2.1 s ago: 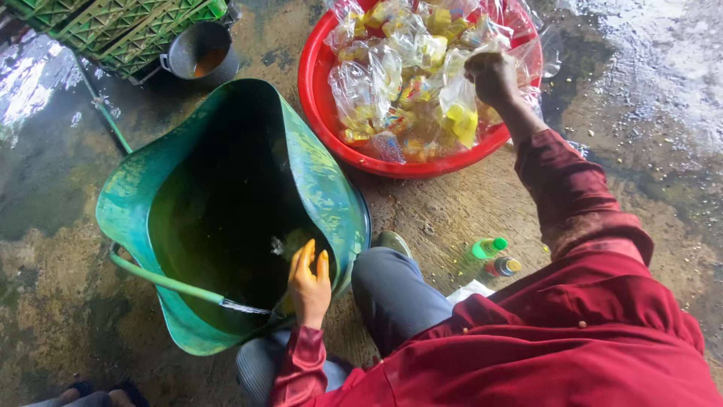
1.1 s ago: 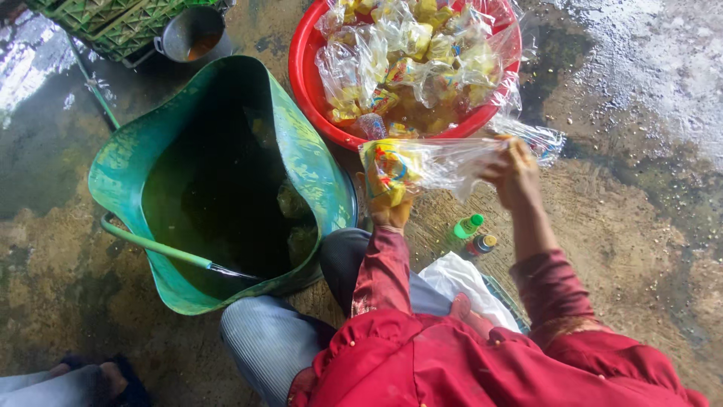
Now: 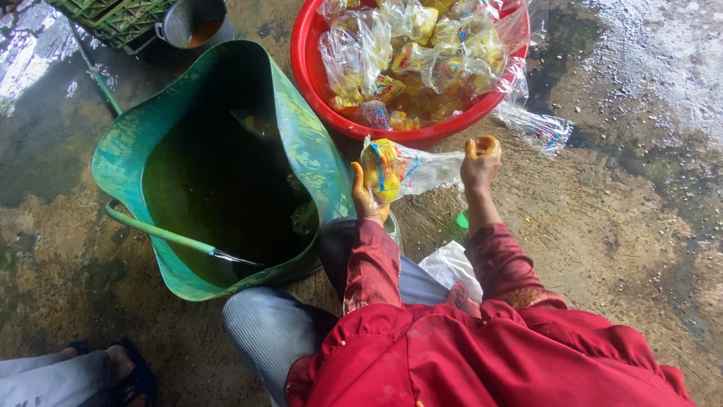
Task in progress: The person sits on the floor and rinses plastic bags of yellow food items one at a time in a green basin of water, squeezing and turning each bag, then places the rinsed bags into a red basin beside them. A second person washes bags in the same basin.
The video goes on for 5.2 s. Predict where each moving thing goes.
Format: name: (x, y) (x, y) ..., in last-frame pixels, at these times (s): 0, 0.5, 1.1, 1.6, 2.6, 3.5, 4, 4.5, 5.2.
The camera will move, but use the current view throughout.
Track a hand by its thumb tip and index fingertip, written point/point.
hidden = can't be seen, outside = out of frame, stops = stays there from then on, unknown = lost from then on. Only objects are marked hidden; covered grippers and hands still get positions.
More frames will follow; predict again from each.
clear plastic bag of yellow food: (387, 170) (429, 170) (458, 160) (262, 166) (293, 231) (269, 229) (275, 218) (274, 221) (255, 239)
green water hose: (162, 234) (162, 234) (162, 234) (162, 234) (162, 234) (136, 227) (161, 134) (180, 96) (180, 96)
left hand: (351, 161)/(375, 144) (379, 159)/(381, 147) (382, 161)/(376, 167) (211, 95)/(208, 79) (287, 224)/(288, 226) (161, 214)/(152, 231) (199, 175)/(188, 167) (223, 187)/(186, 172) (273, 217)/(246, 196)
right hand: (468, 132)/(476, 132) (452, 159)/(426, 150) (475, 147)/(459, 140) (331, 99)/(304, 108) (277, 215)/(282, 213) (263, 217)/(263, 214) (263, 206)/(266, 205) (264, 212)/(263, 209) (210, 230)/(208, 223)

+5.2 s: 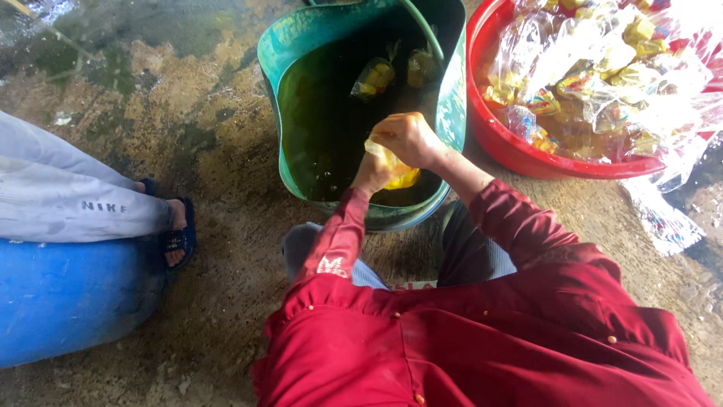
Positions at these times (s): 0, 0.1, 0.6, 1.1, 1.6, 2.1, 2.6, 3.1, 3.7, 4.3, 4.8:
clear plastic bag of yellow food: (396, 171) (398, 174) (391, 157) (397, 151) (491, 163) (398, 143) (381, 156) (380, 162) (380, 169) (378, 169) (376, 154)
left hand: (415, 160)/(404, 130) (402, 135)/(396, 116) (406, 129)/(397, 121) (410, 124)/(408, 120) (454, 95)/(457, 92) (386, 68)/(386, 70) (371, 115)/(369, 110) (370, 130)/(372, 128) (363, 132)/(361, 117) (355, 131)/(356, 124) (357, 130)/(359, 122)
right hand: (376, 141)/(376, 134) (365, 136)/(363, 129) (424, 128)/(425, 123) (443, 95)/(451, 116) (431, 125)/(423, 127) (419, 88)/(407, 68) (373, 129)/(377, 123) (370, 136)/(364, 128) (369, 135)/(370, 137) (369, 134)/(365, 130) (370, 124)/(377, 149)

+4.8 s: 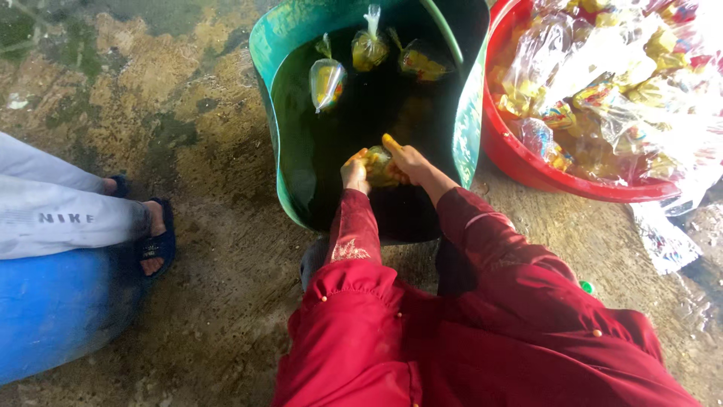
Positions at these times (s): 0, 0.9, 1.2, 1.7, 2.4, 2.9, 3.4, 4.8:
clear plastic bag of yellow food: (380, 166) (392, 170) (413, 199) stops
clear plastic bag of yellow food: hidden hidden hidden (595, 146) (600, 145) (644, 160) (626, 178) (578, 209)
left hand: (364, 148)/(366, 138) (388, 152)/(384, 147) (387, 148)/(385, 142) (393, 146)/(392, 138) (393, 151)/(393, 147) (533, 198)/(540, 195) (591, 178)/(623, 172) (554, 191)/(571, 183)
right hand: (380, 143)/(386, 171) (386, 125)/(390, 140) (568, 114)/(559, 116) (598, 156)/(602, 154) (609, 147)/(609, 151) (695, 127)/(689, 115) outside (620, 217)/(599, 195)

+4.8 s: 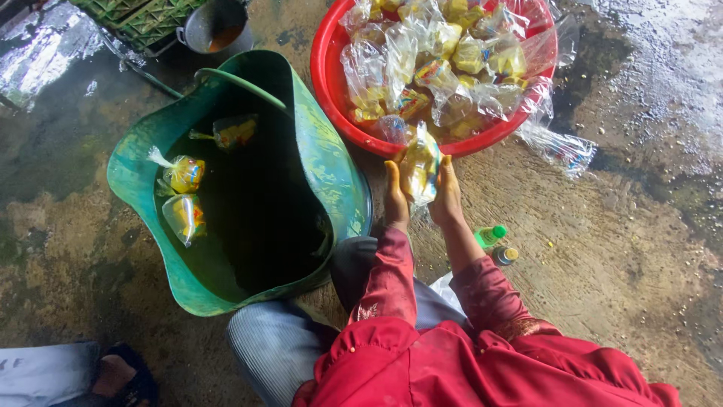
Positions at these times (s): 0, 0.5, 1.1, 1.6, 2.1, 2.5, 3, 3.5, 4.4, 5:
clear plastic bag of yellow food: (420, 166) (447, 168) (479, 157) (375, 150) (303, 163) (225, 230) (281, 238) (295, 236) (239, 220) (250, 237)
left hand: (387, 163)/(406, 148) (377, 165)/(383, 154) (368, 174)/(362, 168) (352, 156)/(370, 133) (273, 183)/(280, 150) (163, 236)/(179, 215) (246, 210)/(251, 205) (254, 217)/(257, 218) (179, 220)/(136, 197) (238, 207)/(242, 196)
right hand: (450, 156)/(432, 146) (478, 154)/(449, 145) (504, 152)/(487, 132) (444, 125)/(424, 119) (368, 156)/(368, 149) (216, 210)/(212, 209) (257, 203)/(256, 200) (287, 218)/(280, 208) (203, 202)/(207, 193) (241, 197)/(238, 190)

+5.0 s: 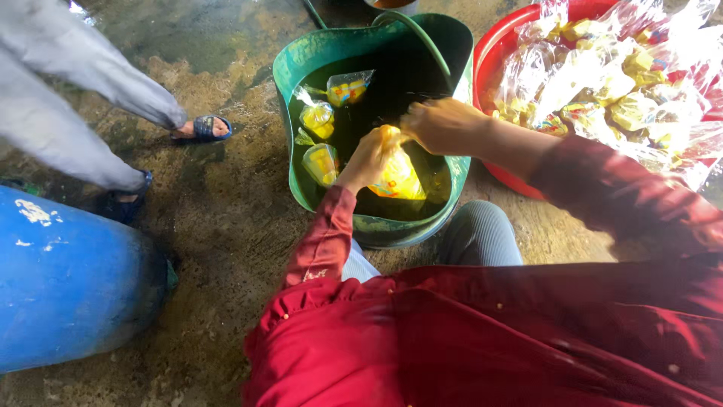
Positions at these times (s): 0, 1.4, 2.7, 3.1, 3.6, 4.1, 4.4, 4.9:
left hand: (398, 144)/(405, 137) (376, 126)/(375, 126) (371, 145)/(375, 135) (380, 146)/(380, 131) (379, 143)/(383, 127) (373, 141)/(377, 137) (378, 147)/(391, 143) (388, 152)/(390, 145)
right hand: (413, 136)/(410, 130) (404, 144)/(391, 128) (373, 149)/(373, 147) (375, 152)/(378, 150) (379, 154)/(383, 150) (376, 142)/(381, 163) (379, 154)/(379, 166) (382, 146)/(386, 153)

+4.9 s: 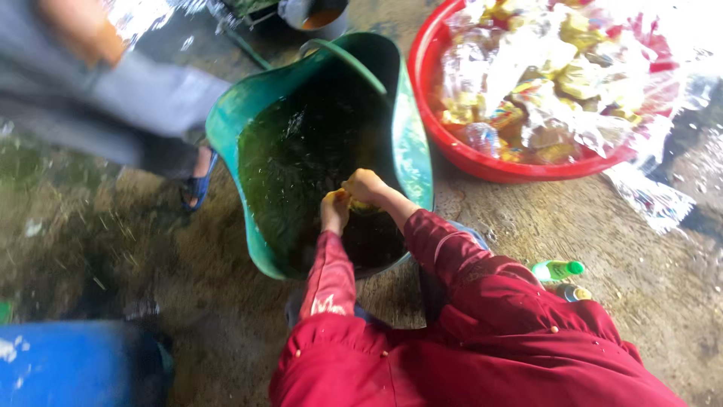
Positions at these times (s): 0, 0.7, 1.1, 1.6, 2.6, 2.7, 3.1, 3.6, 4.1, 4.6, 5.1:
clear plastic bag of yellow food: (360, 201) (380, 195) (380, 195) (380, 195) (380, 195) (380, 195) (380, 195) (380, 195) (380, 195) (380, 195) hidden
clear plastic bag of yellow food: hidden (558, 121) (519, 135) (539, 139) (632, 160) (638, 169) (549, 200) (512, 200) (589, 206) (602, 193) (378, 192)
left hand: (347, 186)/(347, 178) (361, 195)/(361, 187) (361, 199)/(362, 192) (359, 203)/(359, 194) (616, 223)/(636, 226) (603, 197)/(634, 196) (506, 188)/(531, 174) (471, 182)/(502, 169) (596, 171)/(588, 165) (514, 180)/(522, 188) (392, 163)/(407, 142)
right hand: (338, 183)/(346, 187) (556, 117)/(572, 103) (501, 134)/(505, 131) (539, 150)/(554, 123) (685, 59)/(670, 68) outside/(711, 70) outside (615, 195)/(601, 196) (624, 200)/(581, 179) (642, 184)/(619, 187) (443, 139)/(415, 142)

